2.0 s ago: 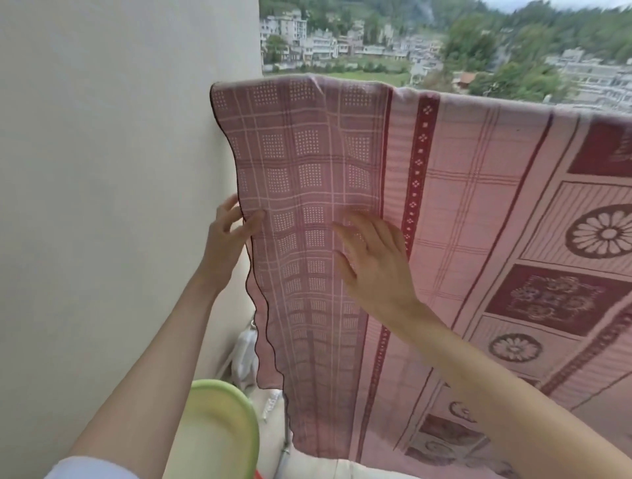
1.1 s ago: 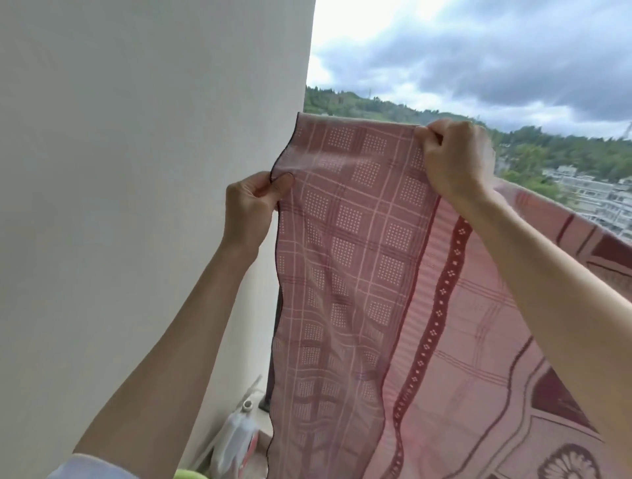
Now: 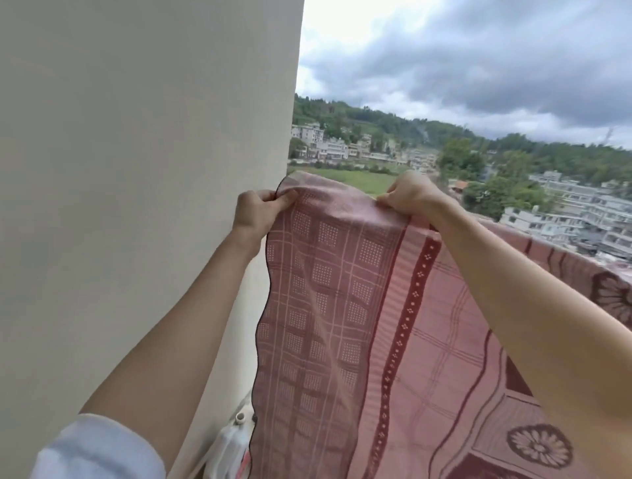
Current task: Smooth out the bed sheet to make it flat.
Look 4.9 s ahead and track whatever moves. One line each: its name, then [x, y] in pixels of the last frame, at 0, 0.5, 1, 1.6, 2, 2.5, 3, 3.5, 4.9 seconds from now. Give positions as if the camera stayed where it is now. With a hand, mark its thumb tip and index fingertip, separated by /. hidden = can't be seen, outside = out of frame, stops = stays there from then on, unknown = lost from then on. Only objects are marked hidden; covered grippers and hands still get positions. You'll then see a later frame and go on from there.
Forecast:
pink patterned bed sheet: [425, 341] [447, 366] [445, 342] [469, 371] [418, 397] [370, 474] outside outside outside
left hand: [298, 193]/[295, 200] [290, 304]/[294, 300] [298, 226]/[300, 232] [299, 372]/[292, 387] outside outside outside outside outside
right hand: [377, 196]/[390, 210] [375, 230]/[373, 213] [390, 189]/[400, 213] [371, 386]/[371, 347] outside/[375, 472] outside outside outside outside

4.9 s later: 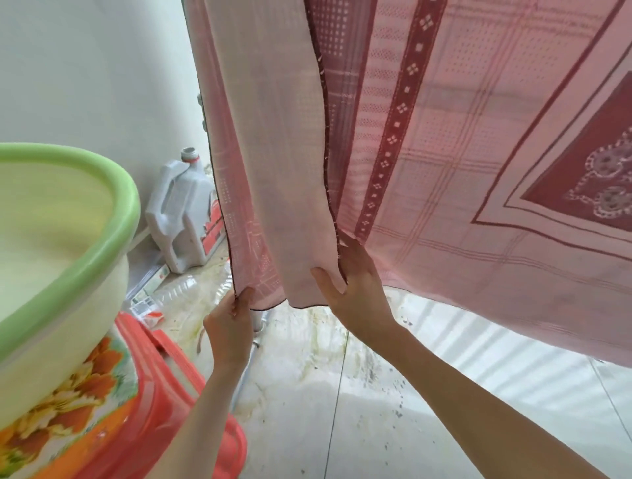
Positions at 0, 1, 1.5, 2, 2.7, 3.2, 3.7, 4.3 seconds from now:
pink patterned bed sheet: [434, 153] [369, 156] [369, 174] [362, 169] [399, 128] [409, 131] [364, 147] [385, 168]
left hand: [250, 286]/[245, 309] [226, 305]/[232, 310] [223, 312]/[237, 313] [238, 299]/[244, 292] [290, 207]/[269, 195] [271, 153]/[269, 176] [189, 197]/[185, 220] [250, 255]/[249, 257]
right hand: [317, 264]/[319, 253] [291, 286]/[301, 240] [270, 280]/[270, 301] [280, 266]/[270, 276] [376, 222]/[373, 214] [349, 232]/[350, 230] [337, 240]/[331, 223] [283, 271]/[287, 271]

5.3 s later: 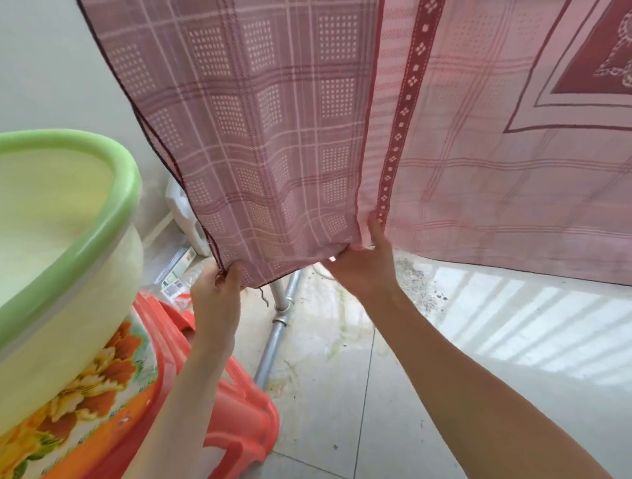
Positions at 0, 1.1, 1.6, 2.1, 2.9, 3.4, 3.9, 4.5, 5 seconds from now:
pink patterned bed sheet: [385, 133] [388, 136] [397, 136] [487, 133] [499, 148] [502, 139] [509, 144] [510, 159] [505, 166]
left hand: [242, 262]/[247, 270] [243, 268]/[234, 270] [248, 254]/[244, 250] [410, 225]/[415, 225] [426, 233]/[427, 225] [419, 233]/[421, 223] [441, 238]/[442, 222] [430, 278]/[445, 240] [446, 273]/[452, 260]
right hand: [360, 213]/[331, 216] [441, 226]/[414, 217] [420, 236]/[417, 227] [527, 227]/[491, 222] [530, 243]/[513, 229] [526, 229]/[531, 207] [520, 236]/[509, 221] [562, 264]/[504, 244] [522, 263]/[505, 249]

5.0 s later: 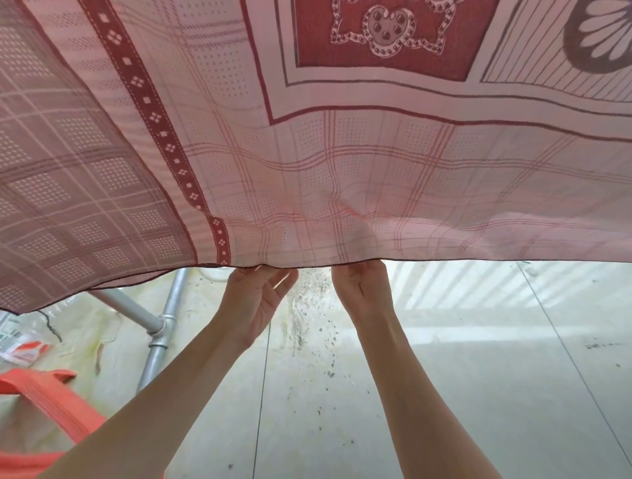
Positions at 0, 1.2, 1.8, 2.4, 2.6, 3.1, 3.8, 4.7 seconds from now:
pink patterned bed sheet: [316, 133] [321, 136] [322, 160] [338, 145] [350, 140] [417, 100] [539, 80] [553, 141]
left hand: [286, 261]/[283, 247] [283, 305]/[281, 289] [287, 299]/[290, 271] [248, 262]/[245, 252] [236, 261]/[231, 250] [243, 241]/[246, 242] [516, 257]/[495, 254] [543, 263]/[544, 272]
right hand: [353, 236]/[345, 222] [360, 279]/[345, 280] [364, 264]/[345, 247] [318, 253]/[310, 250] [395, 239]/[365, 229] [541, 269]/[546, 255] outside outside

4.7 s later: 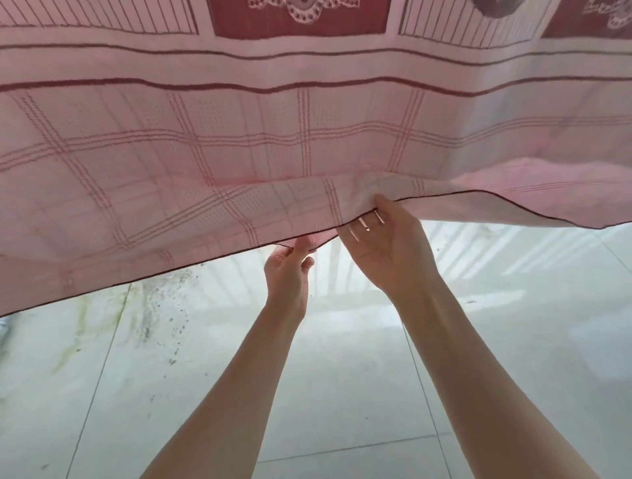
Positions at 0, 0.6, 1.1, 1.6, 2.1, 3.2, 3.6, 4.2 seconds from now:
pink patterned bed sheet: [306, 119] [310, 137] [283, 135] [227, 125] [234, 124] [269, 128] [359, 126] [474, 109]
left hand: [311, 235]/[306, 243] [322, 279]/[317, 279] [246, 298]/[234, 294] [120, 262]/[128, 253] [125, 261]/[119, 253] [123, 267]/[115, 255] [283, 291]/[282, 269] [434, 268]/[424, 225]
right hand: [362, 196]/[356, 188] [347, 259]/[343, 253] [367, 248]/[368, 242] [309, 223]/[305, 219] [292, 235]/[289, 239] [311, 241]/[304, 235] [412, 287]/[388, 280] [529, 199]/[530, 204]

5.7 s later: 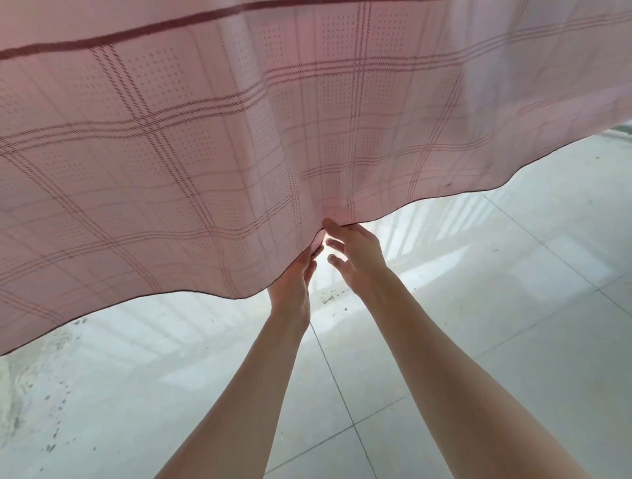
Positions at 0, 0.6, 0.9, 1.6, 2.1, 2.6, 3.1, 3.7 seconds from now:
pink patterned bed sheet: [286, 123] [281, 135] [288, 131] outside outside outside [490, 0] outside
left hand: [315, 245]/[311, 235] [279, 248]/[288, 236] [256, 241]/[259, 239] [287, 224]/[291, 195] [341, 237]/[340, 205] [469, 152]/[448, 171] [501, 63]/[504, 67] [521, 12]/[518, 4]
right hand: [321, 224]/[328, 225] [341, 222]/[347, 215] [340, 225]/[347, 223] [401, 242]/[417, 213] [542, 222]/[546, 193] [528, 151]/[511, 168] [508, 142]/[488, 139] [467, 79]/[447, 86]

